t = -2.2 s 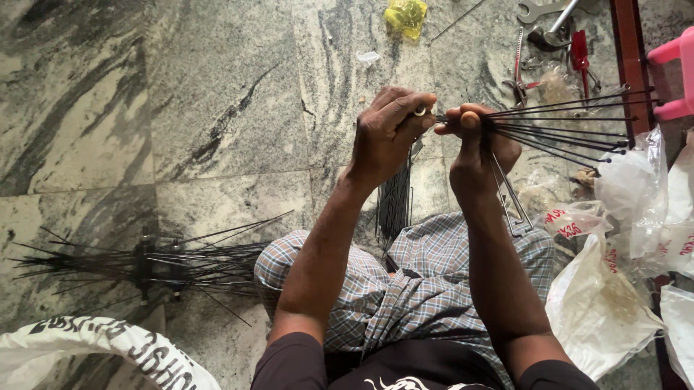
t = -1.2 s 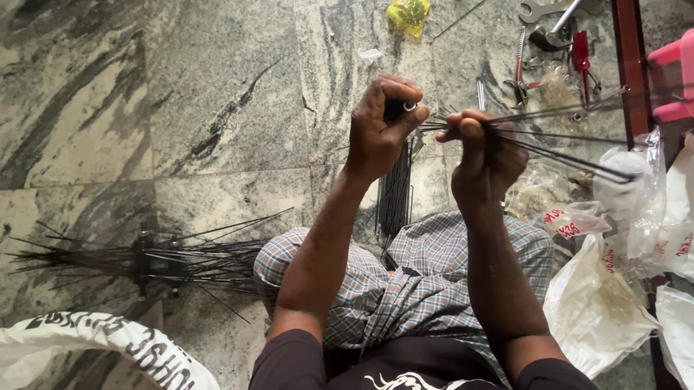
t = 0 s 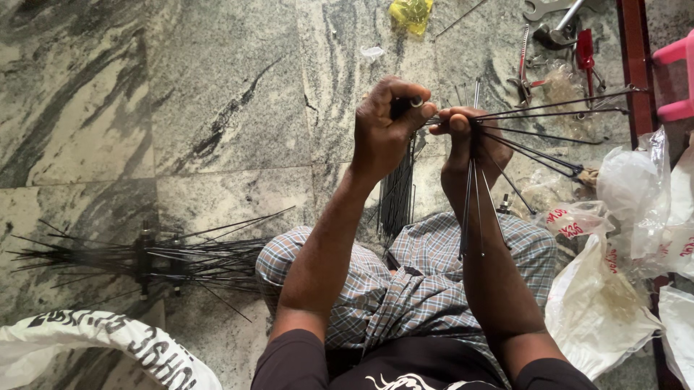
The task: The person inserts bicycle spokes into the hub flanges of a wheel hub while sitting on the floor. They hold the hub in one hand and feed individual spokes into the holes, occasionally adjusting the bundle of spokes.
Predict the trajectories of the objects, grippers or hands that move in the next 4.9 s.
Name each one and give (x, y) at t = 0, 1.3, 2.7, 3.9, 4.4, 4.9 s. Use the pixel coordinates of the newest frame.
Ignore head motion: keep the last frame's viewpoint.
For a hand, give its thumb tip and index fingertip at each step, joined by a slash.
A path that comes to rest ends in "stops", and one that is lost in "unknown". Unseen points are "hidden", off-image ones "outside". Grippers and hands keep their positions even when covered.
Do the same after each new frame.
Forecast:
handful of black spokes: (488, 129) (471, 139) (480, 126) (484, 128) (495, 131) (502, 136)
left hand: (431, 108)/(422, 99) (435, 109)/(426, 99) (427, 105)/(428, 97) (429, 111)/(430, 103) (413, 100)/(411, 90) (418, 107)/(418, 92)
right hand: (457, 118)/(452, 114) (441, 128)/(439, 122) (458, 119)/(452, 116) (462, 121)/(455, 118) (478, 114)/(467, 112) (483, 123)/(469, 116)

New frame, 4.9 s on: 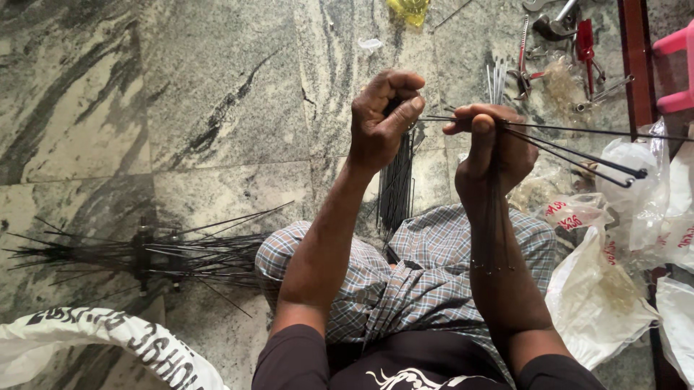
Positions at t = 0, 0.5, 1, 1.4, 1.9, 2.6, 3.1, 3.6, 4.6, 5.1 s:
black bicycle wheel hub: (398, 108) (397, 108) (391, 106) (392, 108) (396, 123) (397, 126) (397, 127) (395, 129) (421, 110) (409, 107)
handful of black spokes: (504, 130) (536, 139) (563, 151) (564, 150) (493, 133) (468, 128) (470, 128) (467, 125) (460, 122) (488, 122)
left hand: (418, 101)/(418, 86) (415, 102)/(417, 88) (411, 99)/(411, 86) (412, 102)/(414, 90) (404, 108)/(410, 95) (404, 112)/(411, 99) (403, 113)/(412, 98) (400, 112)/(410, 95) (432, 101)/(433, 79) (430, 108)/(425, 88)
right hand: (485, 117)/(471, 110) (521, 130)/(505, 117) (556, 149)/(536, 127) (548, 144)/(526, 128) (462, 121)/(454, 119) (440, 118)/(433, 117) (439, 117)/(433, 118) (452, 111)/(439, 109) (452, 103)/(432, 102) (480, 110)/(465, 110)

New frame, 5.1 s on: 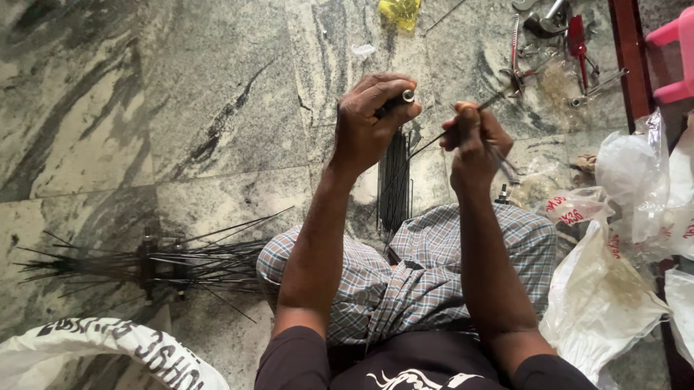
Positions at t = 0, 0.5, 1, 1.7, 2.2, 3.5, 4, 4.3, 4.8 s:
black bicycle wheel hub: (398, 105) (393, 103) (395, 108) (398, 111) (401, 116) (408, 116) (397, 102) (398, 106) (403, 106)
handful of black spokes: (477, 117) (524, 100) (516, 91) (466, 113) (527, 79) (516, 77) (504, 111) (464, 160) (555, 113)
left hand: (418, 105)/(412, 86) (413, 103)/(409, 90) (417, 110)/(413, 94) (419, 116)/(416, 98) (422, 119)/(420, 100) (422, 118)/(422, 98) (405, 99)/(410, 85) stops
right hand: (469, 106)/(455, 107) (519, 94)/(496, 94) (509, 83)/(490, 81) (432, 86)/(435, 97) (516, 64)/(496, 71) (499, 47)/(480, 57) (483, 102)/(470, 120) (449, 154)/(451, 161) (548, 96)/(531, 89)

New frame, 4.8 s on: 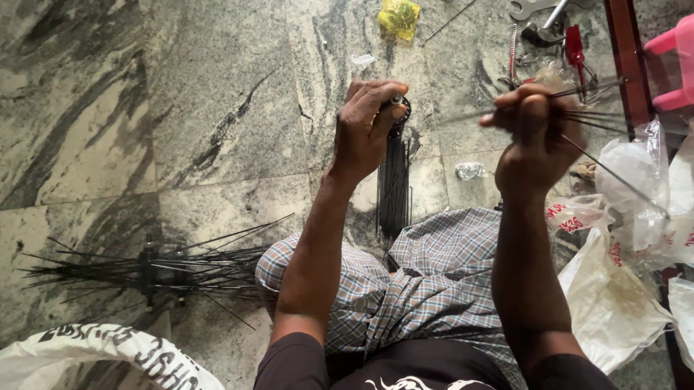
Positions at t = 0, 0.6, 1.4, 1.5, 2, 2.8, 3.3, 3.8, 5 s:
black bicycle wheel hub: (397, 109) (397, 111) (398, 111) (399, 114) (400, 114) (385, 103) (393, 108) (395, 112) (401, 117)
handful of black spokes: (544, 115) (536, 103) (527, 72) (529, 72) (512, 68) (452, 167) (497, 117) (498, 81) (481, 72)
left hand: (403, 103)/(403, 89) (402, 108)/(405, 91) (400, 108)/(408, 89) (400, 108)/(408, 89) (396, 109)/(408, 92) (388, 92)/(395, 82) (396, 100)/(401, 88) (400, 106)/(407, 89) (403, 108)/(412, 94)
right hand: (538, 99)/(521, 93) (517, 99)/(502, 91) (499, 58)/(484, 57) (501, 53)/(488, 53) (467, 58)/(462, 59) (446, 164)/(443, 166) (488, 117)/(471, 117) (477, 82)/(473, 71) (497, 45)/(480, 43)

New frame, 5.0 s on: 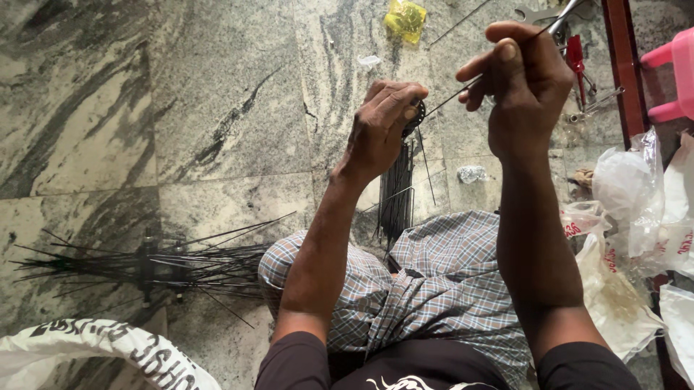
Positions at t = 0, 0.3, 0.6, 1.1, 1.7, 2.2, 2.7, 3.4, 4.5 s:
black bicycle wheel hub: (411, 113) (411, 113) (412, 113) (391, 102) (397, 97) (399, 105) (404, 110) (402, 116) (401, 121)
handful of black spokes: (493, 69) (492, 66) (434, 85) hidden hidden hidden hidden hidden hidden
small bunch of black spokes: hidden hidden hidden hidden (402, 177) (416, 167) (450, 165) (524, 150) (536, 122)
left hand: (414, 104)/(423, 90) (411, 104)/(424, 92) (412, 103)/(422, 93) (389, 86)/(390, 72) (404, 87)/(402, 80) (408, 94)/(407, 89) (411, 100)/(411, 95) (414, 107)/(411, 101) (417, 114)/(410, 106)
right hand: (510, 42)/(493, 40) (500, 35)/(481, 33) (435, 86)/(448, 59) (424, 157)/(425, 149) (397, 162)/(403, 167) (416, 162)/(413, 158) (458, 160)/(457, 159) (507, 147)/(494, 142) (500, 119)/(480, 111)

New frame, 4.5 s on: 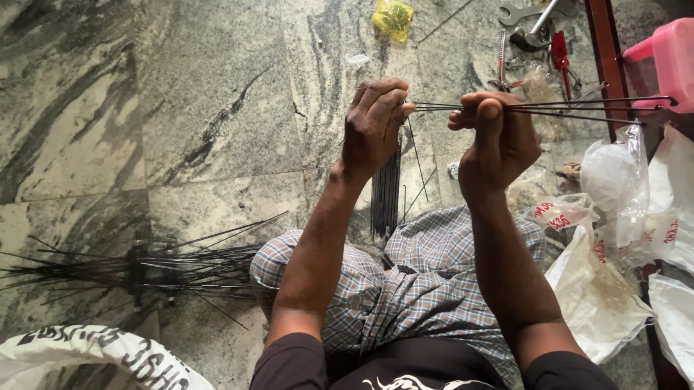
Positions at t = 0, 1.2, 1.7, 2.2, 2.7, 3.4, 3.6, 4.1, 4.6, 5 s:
black bicycle wheel hub: (396, 112) (403, 115) (405, 115) (403, 116) (401, 112) (397, 103) (399, 102) (407, 132) (408, 135) (410, 140)
small bunch of black spokes: (531, 108) (526, 58) (521, 56) (490, 62) (470, 127) (416, 148) hidden hidden hidden hidden
left hand: (412, 104)/(404, 96) (416, 106)/(411, 96) (418, 106)/(412, 97) (418, 106)/(413, 97) (411, 101)/(409, 96) (405, 95)/(401, 87) (406, 95)/(402, 88) (425, 111)/(420, 107) (424, 117)/(421, 115) (427, 120)/(423, 116)
right hand: (495, 106)/(475, 99) (500, 66)/(484, 70) (494, 66)/(479, 71) (459, 66)/(455, 76) (474, 102)/(469, 99) (412, 150)/(418, 148) (405, 150)/(410, 151) (406, 151)/(411, 95) (412, 152)/(418, 116) (395, 166)/(402, 110)

